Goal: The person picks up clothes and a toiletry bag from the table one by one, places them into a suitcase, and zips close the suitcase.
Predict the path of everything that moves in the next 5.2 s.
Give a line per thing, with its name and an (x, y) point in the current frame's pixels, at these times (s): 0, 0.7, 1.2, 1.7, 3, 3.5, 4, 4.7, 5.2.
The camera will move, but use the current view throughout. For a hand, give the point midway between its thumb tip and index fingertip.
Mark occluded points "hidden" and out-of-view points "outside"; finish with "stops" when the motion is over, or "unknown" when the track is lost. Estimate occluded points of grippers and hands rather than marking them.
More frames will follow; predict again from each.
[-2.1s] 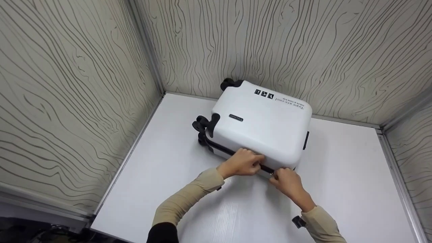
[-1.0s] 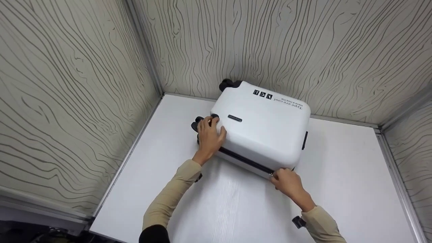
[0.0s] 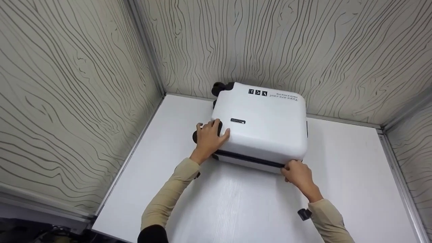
left hand: (230, 131) (237, 138) (237, 138) (237, 138) (242, 141) (246, 145) (246, 147) (252, 147) (243, 143)
right hand: (289, 179) (293, 173) (290, 174) (288, 174) (286, 164) (272, 170) (268, 168) (277, 167) (277, 167)

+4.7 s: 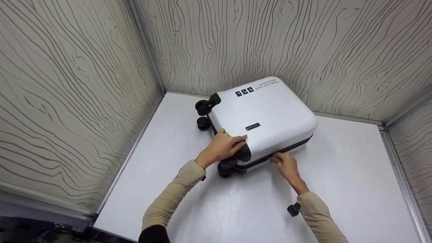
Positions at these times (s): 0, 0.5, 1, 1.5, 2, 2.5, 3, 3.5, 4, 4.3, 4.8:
left hand: (251, 146) (243, 142) (246, 147) (250, 148) (251, 147) (242, 142) (246, 144) (247, 145) (250, 147) (247, 143) (253, 146)
right hand: (276, 165) (276, 165) (276, 164) (280, 163) (270, 170) (272, 168) (278, 167) (279, 166) (285, 164) (285, 165) (290, 160)

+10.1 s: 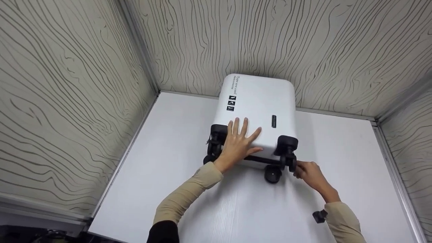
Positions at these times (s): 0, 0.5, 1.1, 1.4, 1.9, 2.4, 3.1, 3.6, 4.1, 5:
left hand: (267, 145) (269, 145) (269, 145) (270, 145) (268, 146) (272, 153) (269, 146) (269, 146) (270, 147) (256, 142)
right hand: (298, 174) (301, 177) (296, 182) (295, 183) (297, 182) (296, 182) (293, 183) (287, 182) (285, 182) (293, 181)

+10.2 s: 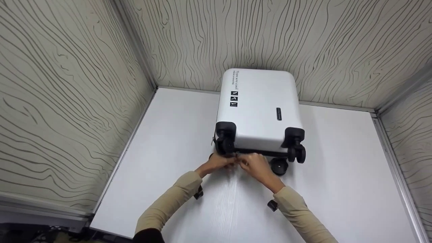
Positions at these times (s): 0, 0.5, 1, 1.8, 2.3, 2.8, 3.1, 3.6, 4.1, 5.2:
left hand: (243, 165) (241, 163) (233, 163) (228, 164) (230, 161) (230, 162) (227, 164) (226, 164) (226, 163) (222, 163)
right hand: (243, 166) (250, 139) (250, 140) (250, 140) (245, 140) (247, 140) (248, 140) (248, 141) (245, 142) (252, 143)

